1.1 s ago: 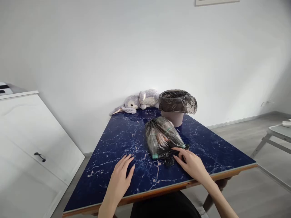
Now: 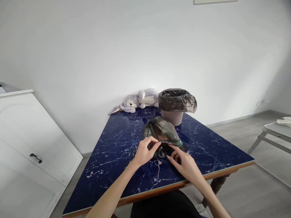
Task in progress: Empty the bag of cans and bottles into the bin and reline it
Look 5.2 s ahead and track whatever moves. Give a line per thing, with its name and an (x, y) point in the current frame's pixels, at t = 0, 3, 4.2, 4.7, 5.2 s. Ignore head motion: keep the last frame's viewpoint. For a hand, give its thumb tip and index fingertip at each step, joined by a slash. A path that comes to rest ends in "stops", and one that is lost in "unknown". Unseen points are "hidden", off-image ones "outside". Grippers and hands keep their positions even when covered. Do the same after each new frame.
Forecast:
black plastic bag: (163, 137) (132, 149) (134, 149) (133, 165) (131, 165)
left hand: (160, 143)/(159, 146) (106, 130)/(103, 131) (137, 172)/(141, 163) unknown
right hand: (169, 156)/(168, 145) (152, 176)/(147, 172) (143, 169)/(146, 169) (147, 170)/(145, 170) (162, 154)/(158, 149)

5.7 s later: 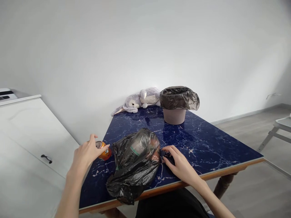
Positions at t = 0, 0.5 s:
orange soda can: (104, 151) (106, 145)
left hand: (109, 144)/(96, 138) (103, 151)/(96, 151)

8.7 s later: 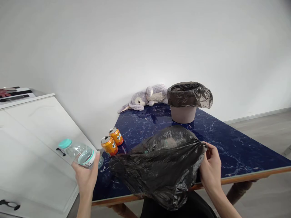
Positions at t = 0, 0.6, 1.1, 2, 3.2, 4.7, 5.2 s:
black plastic bag: (161, 167) (160, 165) (161, 161) (162, 161) (184, 163) (175, 171) (174, 168)
clear bottle with teal cap: (82, 154) (94, 152) stops
left hand: (101, 153)/(82, 156) (104, 165)/(86, 164) (141, 170)/(143, 154) (150, 160)/(151, 154) (119, 121)/(114, 122) (152, 161)/(161, 153) (147, 191)/(166, 177)
right hand: (200, 145)/(200, 143) (198, 145)/(198, 143) (197, 145)/(196, 143) (199, 145)/(197, 143) (224, 140)/(224, 138) (184, 148)/(184, 138) (206, 174)/(195, 143)

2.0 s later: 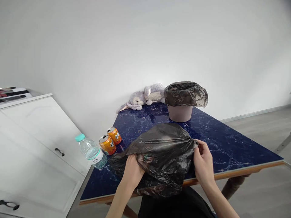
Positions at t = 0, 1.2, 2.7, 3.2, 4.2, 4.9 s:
black plastic bag: (158, 159) (180, 160) (171, 168) (170, 165) (156, 153) (155, 153)
left hand: (147, 158)/(148, 152) (117, 120)/(112, 121) (149, 159)/(157, 151) (144, 188)/(162, 173) (174, 164)/(175, 145) (144, 164)/(146, 151)
right hand: (194, 143)/(192, 141) (218, 138)/(218, 136) (180, 146)/(180, 136) (200, 170)/(190, 141) (191, 144)/(190, 132) (177, 154)/(174, 143)

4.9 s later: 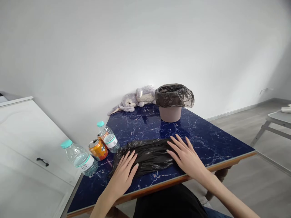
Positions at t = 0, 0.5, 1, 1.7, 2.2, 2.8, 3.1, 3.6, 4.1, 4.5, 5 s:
black plastic bag: (148, 156) (153, 155) (157, 158) (177, 151) (179, 151) (193, 154) (188, 154) (180, 148) (175, 141) (187, 130) (187, 133)
left hand: (137, 168)/(139, 154) (124, 174)/(127, 160) unknown
right hand: (168, 154)/(165, 144) (126, 199)/(127, 179) (162, 157)/(157, 156) (177, 164)/(173, 152) (178, 174)/(169, 170) (202, 157)/(206, 167) (196, 144)/(198, 150) (169, 160)/(167, 147) (178, 149)/(174, 141) (191, 134)/(188, 129) (170, 156)/(167, 146)

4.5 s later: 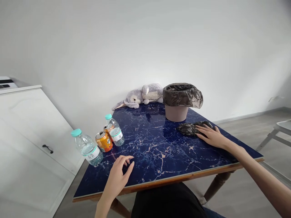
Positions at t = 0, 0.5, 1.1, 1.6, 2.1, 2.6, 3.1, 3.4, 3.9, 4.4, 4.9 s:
black plastic bag: (195, 128) (202, 129) stops
small mauve bin with black liner: (179, 102) (179, 102) (179, 102) (179, 102) (179, 102) (179, 102) (179, 102) (179, 102) (177, 103) (161, 115) (152, 130)
right hand: (197, 134)/(193, 129) (176, 153)/(172, 143) (175, 153)/(172, 144) (175, 153)/(172, 144) (175, 153)/(172, 144) (175, 152)/(172, 144) (175, 153)/(171, 144) (172, 142)/(168, 133) (175, 95)/(175, 90) (165, 107)/(164, 105) (168, 125)/(162, 114)

